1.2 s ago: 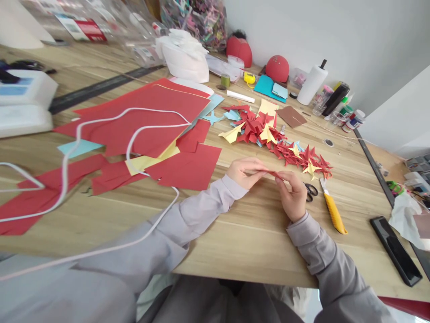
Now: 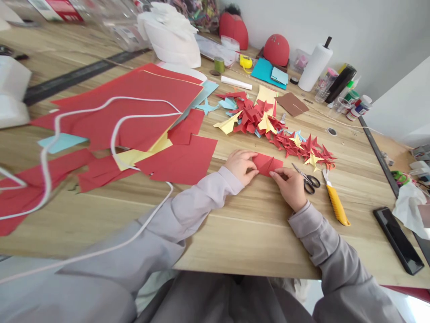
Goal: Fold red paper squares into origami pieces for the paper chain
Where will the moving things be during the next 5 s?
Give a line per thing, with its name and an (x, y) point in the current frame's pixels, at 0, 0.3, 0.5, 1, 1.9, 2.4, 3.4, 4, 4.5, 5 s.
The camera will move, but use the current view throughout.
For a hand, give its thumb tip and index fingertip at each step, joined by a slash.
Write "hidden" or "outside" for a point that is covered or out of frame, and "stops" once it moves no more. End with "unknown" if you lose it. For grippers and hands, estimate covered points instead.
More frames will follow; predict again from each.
left hand: (257, 171)/(256, 172) (258, 169)/(256, 172) (258, 168)/(255, 172) (257, 170)/(255, 175) (257, 170)/(255, 175) (257, 172)/(258, 169) (255, 171)/(264, 167) (262, 183)/(263, 181) (262, 187)/(263, 179) (266, 195)/(267, 179)
right hand: (271, 172)/(272, 175) (272, 171)/(274, 177) (271, 170)/(275, 178) (271, 171)/(276, 179) (270, 172)/(276, 179) (270, 173)/(276, 179) (270, 172)/(270, 167) (271, 173)/(270, 167) (279, 174)/(270, 167) (273, 176)/(264, 169)

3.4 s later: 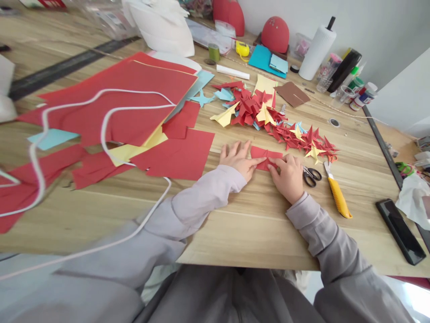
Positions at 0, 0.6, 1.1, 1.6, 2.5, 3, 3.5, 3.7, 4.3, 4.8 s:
left hand: (254, 165)/(264, 160) (262, 177)/(263, 174) (262, 180)/(263, 173) (266, 189)/(267, 172) (250, 163)/(254, 155) (251, 166)/(257, 147) (251, 160)/(258, 149) (250, 164)/(255, 160) (254, 169)/(257, 158) (254, 165)/(256, 151)
right hand: (270, 166)/(270, 160) (271, 166)/(270, 160) (280, 167)/(270, 161) (273, 169)/(264, 162) (259, 176)/(255, 164) (252, 173)/(255, 158) (250, 181)/(255, 166) (250, 183)/(254, 170) (252, 184)/(256, 162) (252, 181)/(256, 162)

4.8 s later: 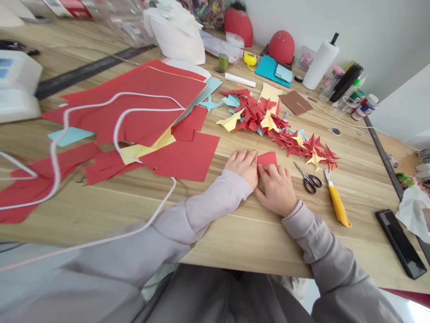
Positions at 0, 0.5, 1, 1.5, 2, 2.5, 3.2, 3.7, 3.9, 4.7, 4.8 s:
left hand: (256, 169)/(258, 156) (262, 177)/(265, 168) (261, 178)/(259, 166) (260, 175)/(257, 160) (258, 168)/(255, 154) (258, 170)/(259, 162) (270, 182)/(274, 171) (270, 182)/(274, 171) (269, 182)/(274, 172) (270, 183)/(274, 171) (270, 183)/(272, 168)
right hand: (253, 185)/(258, 166) (263, 177)/(261, 167) (262, 178)/(258, 170) (262, 177)/(258, 170) (262, 178)/(259, 170) (263, 178)/(258, 170) (275, 177)/(274, 174) (278, 173)/(277, 169) (279, 170)/(277, 163) stops

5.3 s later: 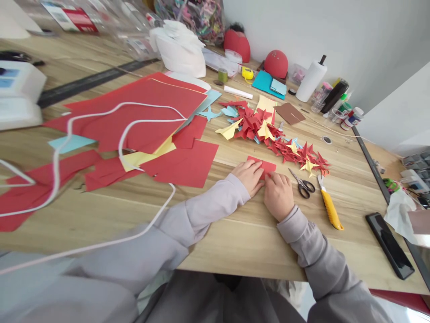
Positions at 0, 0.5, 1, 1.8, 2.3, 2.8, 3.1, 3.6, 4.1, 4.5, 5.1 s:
folded red origami paper: (264, 167) (263, 167) (263, 173) (260, 193) (263, 191) (264, 187) (262, 188) (266, 178) (267, 176) (265, 181) (261, 192)
left hand: (264, 183)/(262, 170) (261, 178)/(259, 174) (264, 176)/(265, 178) (263, 180)/(262, 183) (259, 176)/(258, 180) (265, 177)/(261, 179) (264, 175)/(261, 177) (262, 171)/(261, 166) (269, 178)/(262, 171) (257, 172)/(258, 170) (264, 179)/(264, 183)
right hand: (266, 183)/(264, 176) (263, 180)/(263, 177) (266, 177)/(261, 177) (263, 178)/(263, 182) (268, 176)/(268, 179) (268, 175)/(268, 178) (266, 177)/(270, 180) (274, 169)/(276, 176) (276, 174)/(261, 168) (277, 172)/(275, 164) (265, 179)/(266, 181)

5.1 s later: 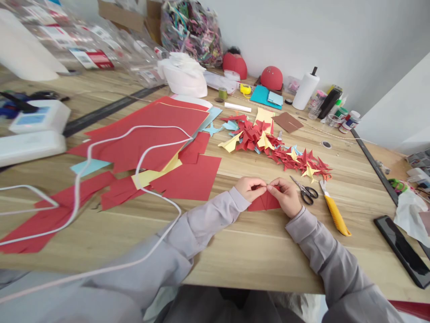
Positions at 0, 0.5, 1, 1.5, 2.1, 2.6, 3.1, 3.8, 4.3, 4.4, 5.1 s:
folded red origami paper: (265, 201) (264, 201) (264, 203) (266, 203) (266, 199) (262, 201) (260, 203) (259, 193) (264, 181) (268, 177) (265, 184)
left hand: (266, 188)/(267, 192) (265, 189)/(263, 194) (264, 190)/(264, 193) (262, 189)/(263, 192) (266, 185)/(263, 187) (265, 187)/(265, 190) (263, 187)/(263, 192) (264, 180)/(262, 182) (264, 175)/(261, 168) (263, 173)/(256, 166) (264, 178)/(263, 174)
right hand: (267, 188)/(268, 190) (266, 187)/(268, 190) (265, 188)/(267, 191) (267, 187)/(270, 191) (269, 185)/(271, 188) (266, 187)/(268, 190) (268, 190)/(271, 192) (269, 185)/(272, 186) (271, 182)/(271, 180) (275, 180)/(273, 177) (277, 186)/(277, 174)

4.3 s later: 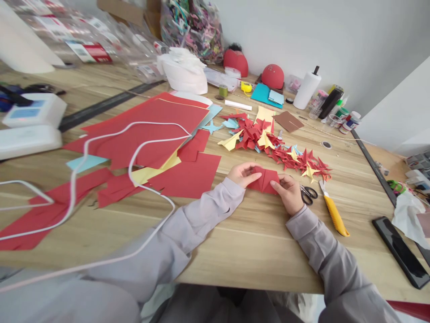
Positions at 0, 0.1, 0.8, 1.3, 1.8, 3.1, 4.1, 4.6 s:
folded red origami paper: (264, 180) (268, 176) (265, 184) (262, 189) (259, 192) stops
left hand: (264, 174)/(261, 167) (263, 173)/(256, 165) (264, 178)/(263, 173) (263, 179)/(265, 178) stops
right hand: (271, 182)/(271, 179) (275, 180)/(273, 176) (276, 185)/(277, 174) (271, 183)/(269, 176) (267, 188)/(262, 177) (267, 187)/(260, 186) (265, 186)/(265, 188) (266, 184)/(266, 187)

